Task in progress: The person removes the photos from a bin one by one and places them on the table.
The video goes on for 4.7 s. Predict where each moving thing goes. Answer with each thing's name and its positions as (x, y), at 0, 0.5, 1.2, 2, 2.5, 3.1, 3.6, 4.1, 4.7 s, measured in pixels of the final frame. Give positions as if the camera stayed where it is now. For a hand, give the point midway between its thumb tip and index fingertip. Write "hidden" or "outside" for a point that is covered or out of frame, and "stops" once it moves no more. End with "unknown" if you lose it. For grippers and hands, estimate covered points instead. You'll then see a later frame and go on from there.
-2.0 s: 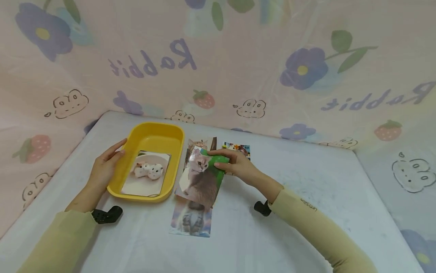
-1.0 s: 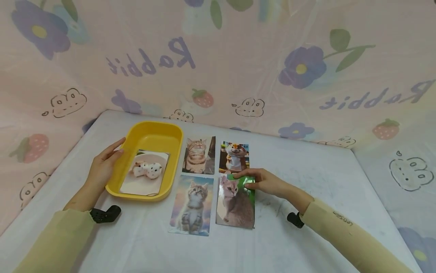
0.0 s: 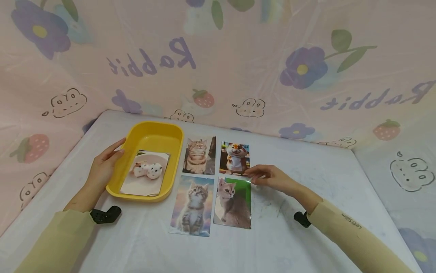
right hand: (251, 178) (234, 162) (182, 148) (154, 151) (156, 150) (154, 153) (155, 155) (156, 155) (152, 153)

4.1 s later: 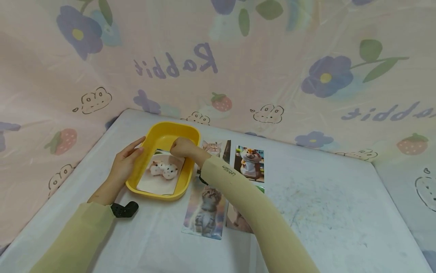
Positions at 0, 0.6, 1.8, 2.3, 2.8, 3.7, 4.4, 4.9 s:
photo of two white hamsters: (161, 173) (160, 173) (167, 162) (200, 156) (232, 161) (276, 169) (287, 172) (286, 168)
right hand: (173, 154) (170, 152) (174, 144) (208, 138) (239, 144) (280, 154) (287, 159) (285, 152)

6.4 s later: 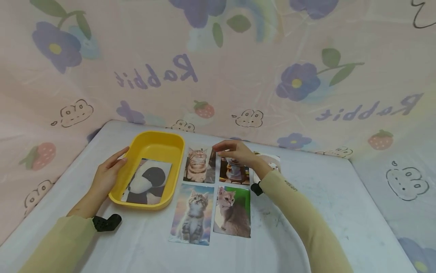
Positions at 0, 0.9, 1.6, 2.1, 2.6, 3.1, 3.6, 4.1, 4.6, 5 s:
black and white panda photo: (148, 182) (148, 182) (148, 182) (147, 182) (147, 180) (147, 178) (156, 166) (187, 165) (219, 171) (235, 181)
right hand: (217, 151) (178, 140) (154, 152) (151, 160) (151, 163) (152, 164) (163, 149) (192, 149) (224, 156) (239, 166)

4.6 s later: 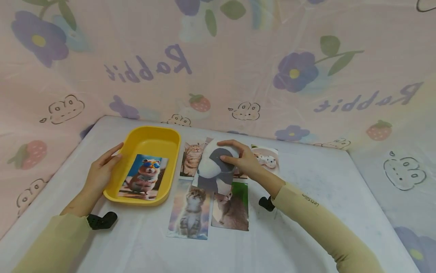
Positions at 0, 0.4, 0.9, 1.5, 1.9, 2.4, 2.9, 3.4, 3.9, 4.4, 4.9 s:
black and white panda photo: (216, 167) (233, 176) (249, 192) (271, 206) stops
right hand: (220, 151) (237, 161) (253, 175) (269, 190) (270, 190) (274, 189) (273, 180) (236, 164) (195, 155) (173, 149) (152, 152)

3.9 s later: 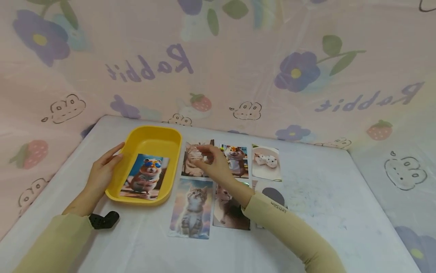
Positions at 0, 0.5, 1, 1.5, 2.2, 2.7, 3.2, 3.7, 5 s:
photo of hamster in sunglasses: (145, 177) (145, 177) (145, 177) (144, 177) (143, 177) (141, 175) (143, 173) (169, 162) (249, 163)
right hand: (197, 155) (174, 149) (153, 152) (149, 157) (143, 161) (141, 161) (146, 162) (180, 148) (258, 153)

